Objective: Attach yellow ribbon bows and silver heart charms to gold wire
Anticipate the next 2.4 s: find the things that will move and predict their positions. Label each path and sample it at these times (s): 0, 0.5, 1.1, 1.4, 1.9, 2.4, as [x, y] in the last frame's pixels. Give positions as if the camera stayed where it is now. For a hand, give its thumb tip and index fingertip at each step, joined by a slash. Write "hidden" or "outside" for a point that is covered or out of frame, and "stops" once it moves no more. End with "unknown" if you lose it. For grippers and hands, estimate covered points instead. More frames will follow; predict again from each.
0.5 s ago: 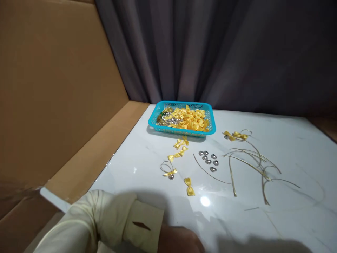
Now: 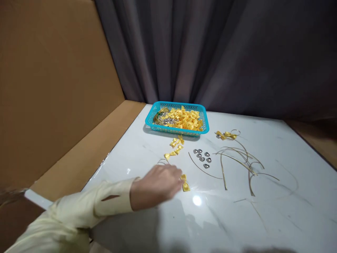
wire loop with bow and heart charm: [163, 162] [159, 166] [157, 168] [157, 168] [157, 168] hidden
gold wire piece: [250, 181] [250, 181] [250, 181] [256, 183] [260, 188] [249, 199]
left hand: [183, 188]/[175, 189] [161, 168]/[158, 168] [225, 240]/[212, 240] [252, 222]/[241, 210] [249, 204]/[244, 208] [260, 197]/[246, 204]

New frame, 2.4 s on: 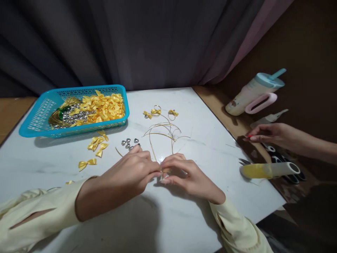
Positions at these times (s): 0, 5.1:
right hand: [163, 182]/[161, 171] [170, 222]/[167, 219]

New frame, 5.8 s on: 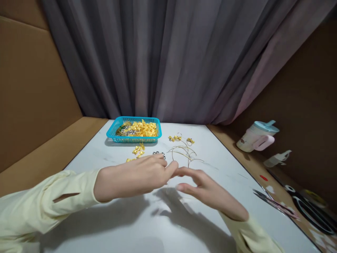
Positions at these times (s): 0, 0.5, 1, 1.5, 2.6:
yellow ribbon bow: [144, 178] [144, 178] [144, 178] [145, 179] [155, 175]
gold wire piece: hidden [168, 194] [170, 182] [169, 195] [161, 176]
left hand: [155, 171]/[163, 180] [169, 173]/[169, 179] [149, 170]/[145, 176] [150, 184]/[147, 180] [156, 164]/[155, 175]
right hand: [177, 184]/[171, 177] [166, 181]/[168, 189] [171, 168]/[169, 174] [165, 177]/[160, 178] [163, 177]/[157, 179]

